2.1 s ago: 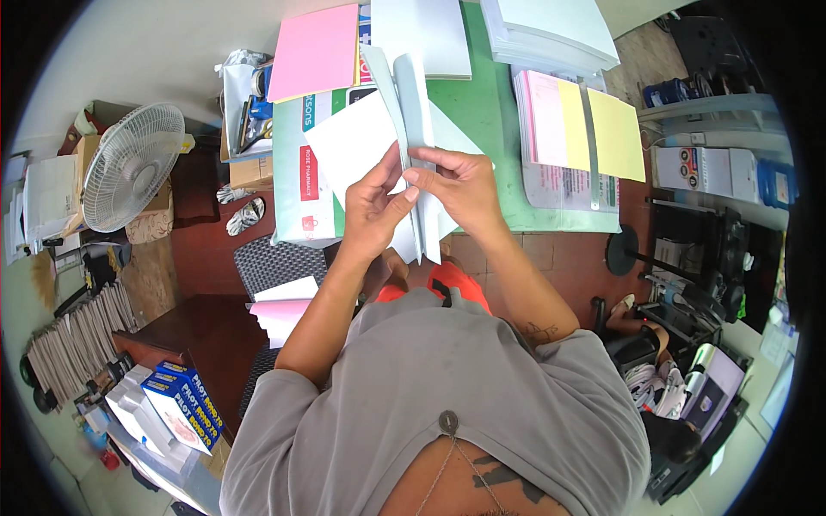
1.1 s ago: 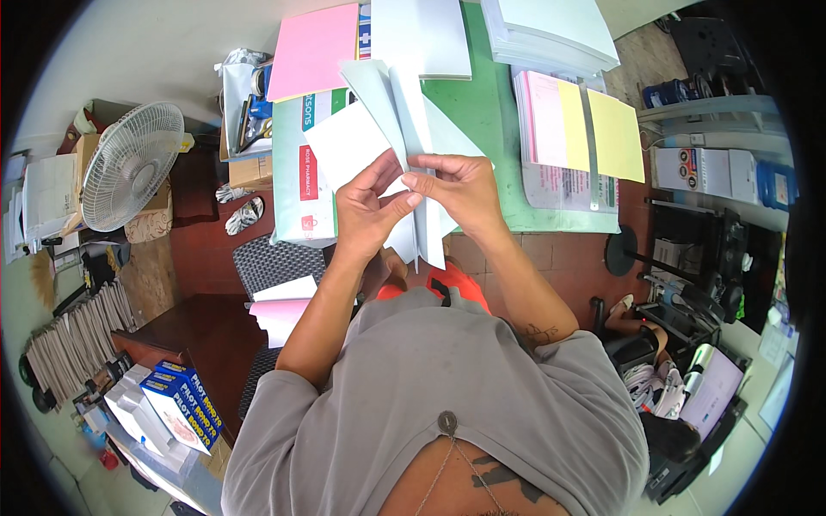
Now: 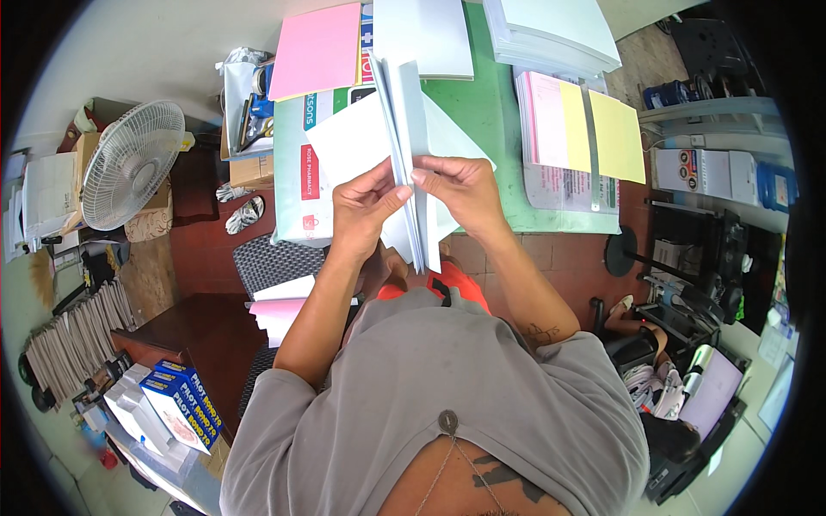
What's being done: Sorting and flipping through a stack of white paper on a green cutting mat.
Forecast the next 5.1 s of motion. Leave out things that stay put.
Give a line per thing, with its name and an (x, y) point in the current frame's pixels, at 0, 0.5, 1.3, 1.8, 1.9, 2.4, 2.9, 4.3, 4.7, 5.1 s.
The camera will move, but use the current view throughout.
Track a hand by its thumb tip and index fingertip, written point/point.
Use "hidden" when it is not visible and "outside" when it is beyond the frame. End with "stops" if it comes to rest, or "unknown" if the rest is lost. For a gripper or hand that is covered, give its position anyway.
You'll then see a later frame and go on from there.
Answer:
sheaf of white paper: (407, 144) (411, 142) (400, 141) (400, 143) (401, 143) (404, 143) (399, 149) (396, 128) (409, 145) (385, 140)
left hand: (407, 193)/(398, 157) (333, 166)/(333, 151) (392, 167)/(395, 163) (395, 175)/(390, 161) (395, 176)/(390, 161) (397, 174)/(391, 161) (398, 174)/(397, 164) (401, 173)/(401, 161) (353, 176)/(358, 168) (335, 175)/(353, 167)
right hand: (416, 175)/(413, 162) (480, 132)/(477, 137) (405, 185)/(413, 155) (406, 190)/(413, 159) (407, 190)/(413, 160) (409, 190)/(413, 164) (415, 178)/(415, 163) (429, 163)/(434, 156) (471, 139)/(475, 136) (459, 132)/(451, 127)

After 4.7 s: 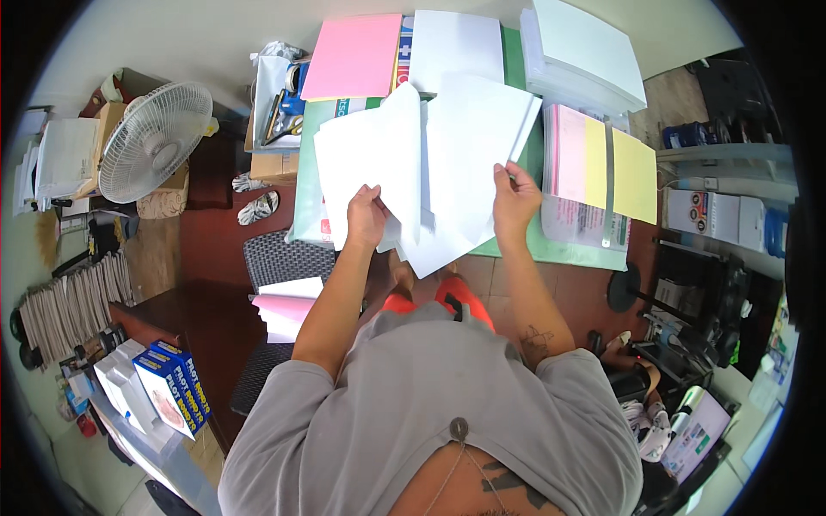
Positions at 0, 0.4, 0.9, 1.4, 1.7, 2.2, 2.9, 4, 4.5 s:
sheaf of white paper: (436, 165) (415, 158) (413, 199) (447, 193) (455, 190) (493, 169) (469, 163) (413, 183) (429, 186)
loose white sheets: (348, 161) (348, 161) (348, 161) (348, 161) (348, 161) (348, 161) (340, 180) hidden hidden
left hand: (377, 187)/(383, 180) (360, 184)/(378, 179) (377, 191)/(385, 194) (415, 201)/(421, 192) (419, 201)/(423, 192) (335, 236)/(334, 246) (326, 220)/(322, 211) (412, 161)/(415, 153) (416, 149)/(416, 137)
right hand: (497, 167)/(501, 165) (489, 161)/(483, 156) (479, 202)/(472, 208) (547, 174)/(489, 179) (488, 188)/(487, 183) (514, 189)/(508, 181) (503, 180)/(501, 169) (472, 155)/(470, 144) (496, 166)/(490, 164)

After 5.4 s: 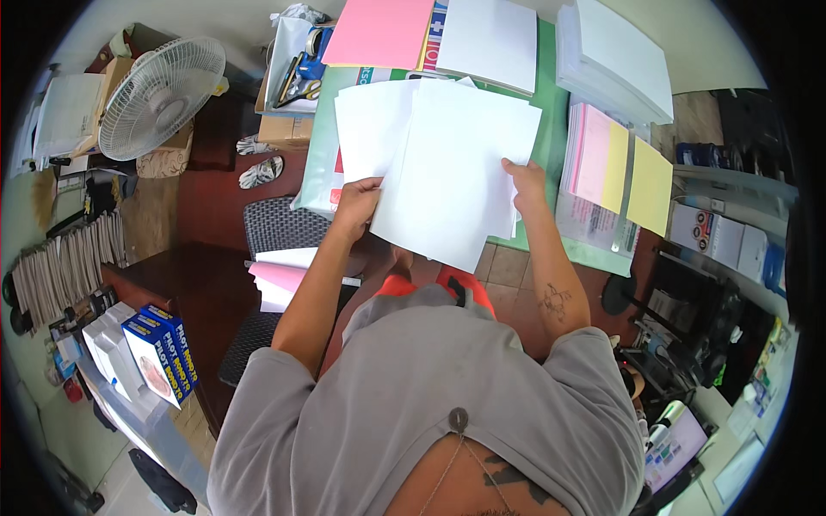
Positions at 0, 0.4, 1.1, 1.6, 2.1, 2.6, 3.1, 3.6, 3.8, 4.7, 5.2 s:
sheaf of white paper: (452, 170) (458, 171) (445, 169) (443, 171) (447, 170) (405, 144) (409, 147) (418, 156) (412, 156) (419, 163) (422, 164)
left hand: (389, 186)/(388, 183) (400, 188)/(402, 191) (445, 194)/(434, 194) (444, 197)/(433, 196) (429, 193)/(429, 191) (378, 168)/(382, 162) (378, 164)/(398, 168) (413, 185)/(410, 174) (418, 199)/(427, 193) (379, 174)/(391, 175) (395, 184)/(400, 180)
right hand: (505, 160)/(509, 154) (502, 160)/(520, 150) (443, 175)/(443, 177) (446, 178)/(445, 182) (458, 185)/(449, 174) (479, 184)/(455, 168) (462, 183)/(446, 169) (452, 180)/(443, 164) (450, 181)/(436, 165) (453, 210)/(441, 187) (465, 190)/(447, 169)

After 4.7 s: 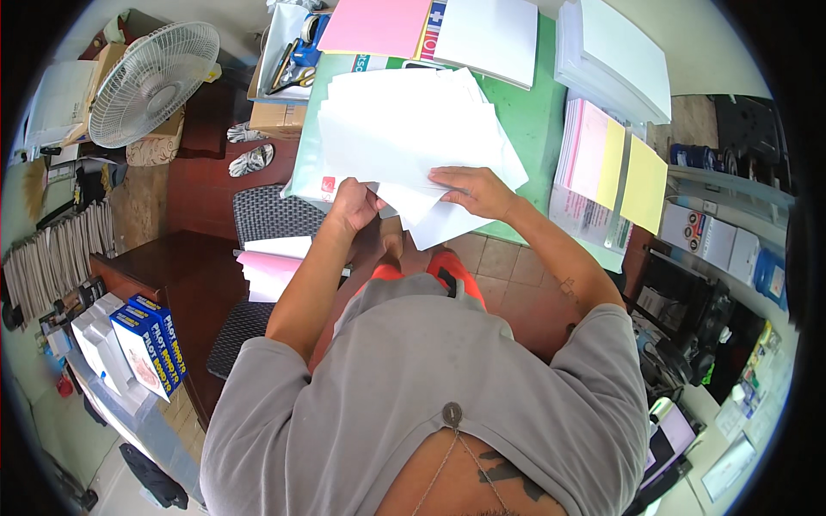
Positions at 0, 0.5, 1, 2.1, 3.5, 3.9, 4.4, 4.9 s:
sheaf of white paper: (410, 152) (414, 153) (449, 133) (445, 139) (445, 146) (485, 134) (404, 170) (437, 181)
left hand: (368, 163)/(381, 164) (385, 173)/(390, 169) (424, 197)/(444, 165) (447, 164)/(445, 170) (436, 175)/(441, 141) (390, 169)/(404, 149) (370, 139)/(377, 135) (388, 162)/(395, 160)
right hand: (445, 200)/(433, 176) (457, 180)/(440, 159) (471, 151)/(468, 139) (457, 158)/(455, 157) (456, 168)/(455, 154) (545, 136)/(538, 123) (480, 209)/(451, 204) (516, 203)/(517, 171)

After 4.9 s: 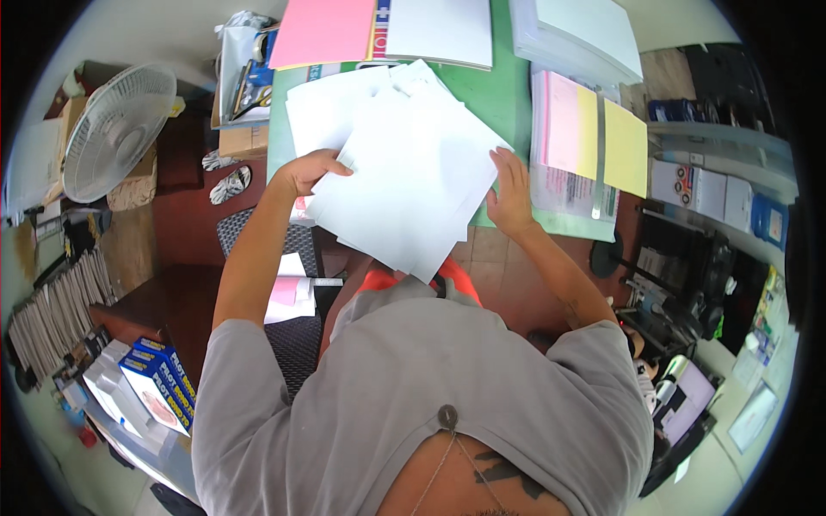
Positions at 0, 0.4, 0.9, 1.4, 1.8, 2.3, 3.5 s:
sheaf of white paper: (407, 181) (419, 179) (443, 128) (439, 116) (445, 112) (436, 124) (491, 112)
left hand: (353, 170)/(362, 167) (364, 197)/(374, 179) (371, 173)/(371, 151) (386, 147)/(363, 113) (399, 132)/(371, 100) (409, 152)/(360, 104) (357, 140)/(339, 129)
right hand: (491, 189)/(487, 157) (513, 186)/(501, 185) (495, 163)/(498, 144) (489, 137)/(514, 115) (496, 133)/(528, 108) (473, 151)/(508, 127) (527, 148)/(540, 136)

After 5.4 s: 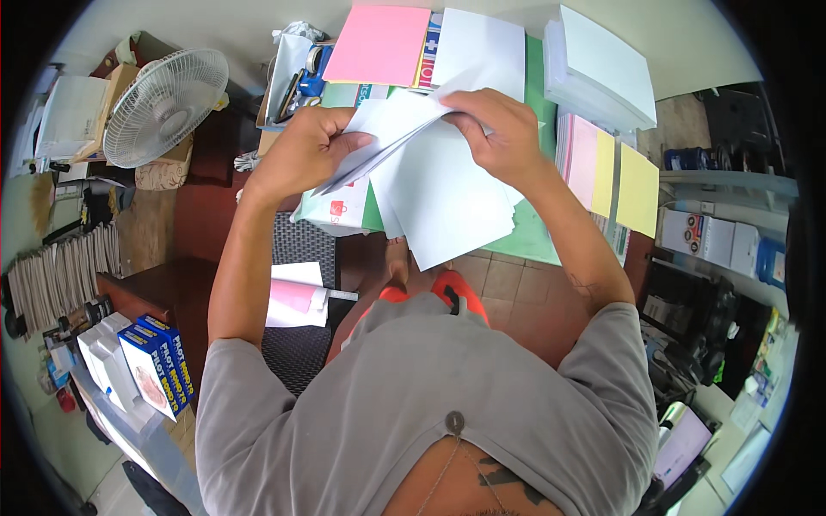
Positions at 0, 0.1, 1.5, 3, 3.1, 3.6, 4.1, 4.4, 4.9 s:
sheaf of white paper: (394, 133) (398, 135) (499, 150) (439, 180) stops
left hand: (361, 143)/(371, 136) (368, 141)/(378, 136) (354, 217)/(354, 207) (385, 221)/(368, 225) (388, 217)/(372, 223) (400, 223)/(377, 225) (383, 233)/(379, 237) (397, 247)/(402, 248) (391, 242)/(398, 243)
right hand: (453, 114)/(445, 102) (454, 116)/(448, 101) (545, 148)/(537, 135) (493, 163)/(514, 150) (490, 173)/(512, 160) (489, 204)/(510, 179) (496, 218)/(510, 206) (503, 216)/(505, 220) (504, 221)/(507, 210)

